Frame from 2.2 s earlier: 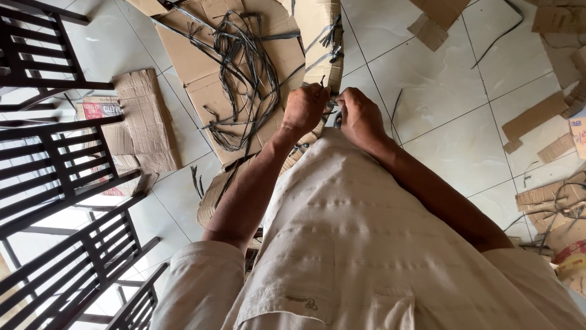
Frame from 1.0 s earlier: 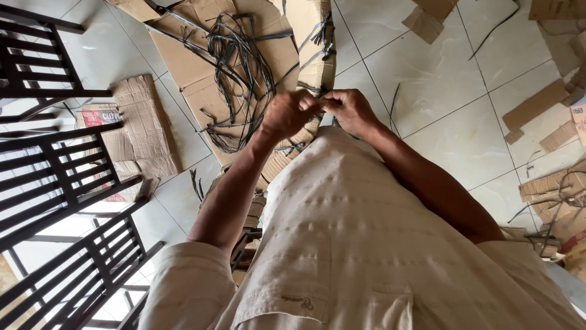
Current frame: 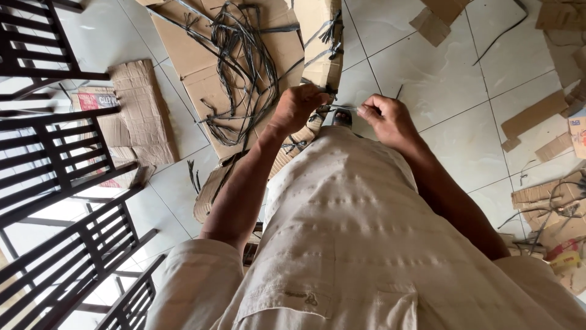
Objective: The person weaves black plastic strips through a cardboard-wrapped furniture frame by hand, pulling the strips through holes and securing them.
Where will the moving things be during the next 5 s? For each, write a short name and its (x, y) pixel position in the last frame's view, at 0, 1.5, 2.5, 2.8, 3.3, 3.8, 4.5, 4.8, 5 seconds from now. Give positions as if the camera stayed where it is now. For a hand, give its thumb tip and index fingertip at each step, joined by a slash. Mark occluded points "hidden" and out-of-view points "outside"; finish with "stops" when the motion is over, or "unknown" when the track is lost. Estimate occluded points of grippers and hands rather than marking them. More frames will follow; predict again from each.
short black plastic strip: (337, 106) (319, 90) (324, 101) (324, 100) (328, 101) (310, 112) stops
left hand: (330, 98)/(327, 100) (318, 96)/(311, 82) (319, 104)/(320, 102) (323, 108)/(320, 102) (316, 107)/(312, 108) (278, 123)/(276, 122) (265, 156)/(259, 154) (225, 163)/(229, 166) (216, 164)/(227, 163)
right hand: (359, 107)/(362, 115) (324, 94)/(325, 90) (323, 105)/(321, 107) (324, 102)/(322, 104) (341, 96)/(341, 97) (379, 102)/(378, 106) (388, 133)/(389, 133) (390, 76)/(385, 68) (319, 56)/(305, 47)

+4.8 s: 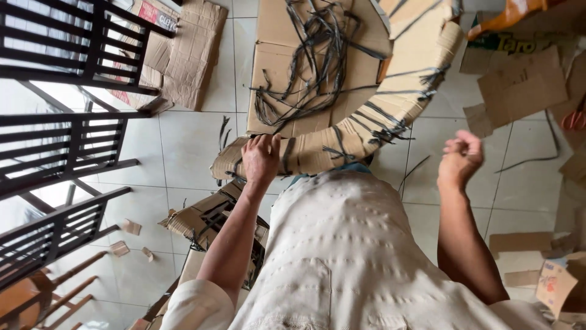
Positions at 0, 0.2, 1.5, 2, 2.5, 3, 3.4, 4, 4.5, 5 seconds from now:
long black plastic strip: hidden hidden (257, 57) (289, 141) (308, 149) (330, 156) (341, 155) (334, 152) (328, 188) (298, 183)
left hand: (279, 136)/(277, 141) (270, 132)/(274, 137) (271, 131)/(266, 138) (288, 132)/(290, 151) (280, 100)/(292, 119) (264, 98)/(281, 115) (251, 93)/(271, 109) (213, 77)/(230, 90) (298, 167)/(305, 177) (283, 180)/(285, 179)
right hand: (458, 142)/(458, 133) (428, 91)/(422, 77) (278, 77)/(269, 72) (299, 153)/(300, 144) (341, 181)/(335, 191) (392, 198)/(386, 211) (433, 203)/(419, 213) (458, 219)/(445, 221) (358, 186)/(368, 168) (312, 195)/(312, 194)

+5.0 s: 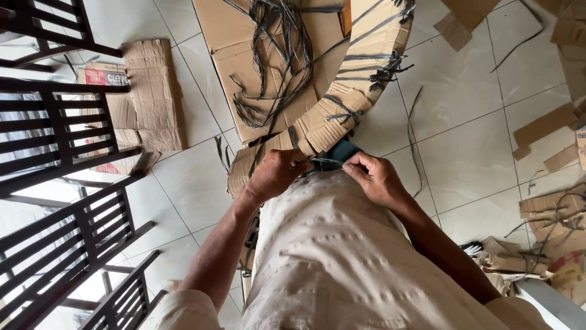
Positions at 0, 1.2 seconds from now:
long black plastic strip: (325, 161) (397, 143)
left hand: (309, 165)/(310, 164) (309, 92)/(308, 107)
right hand: (344, 166)/(344, 166) (390, 153)/(388, 157)

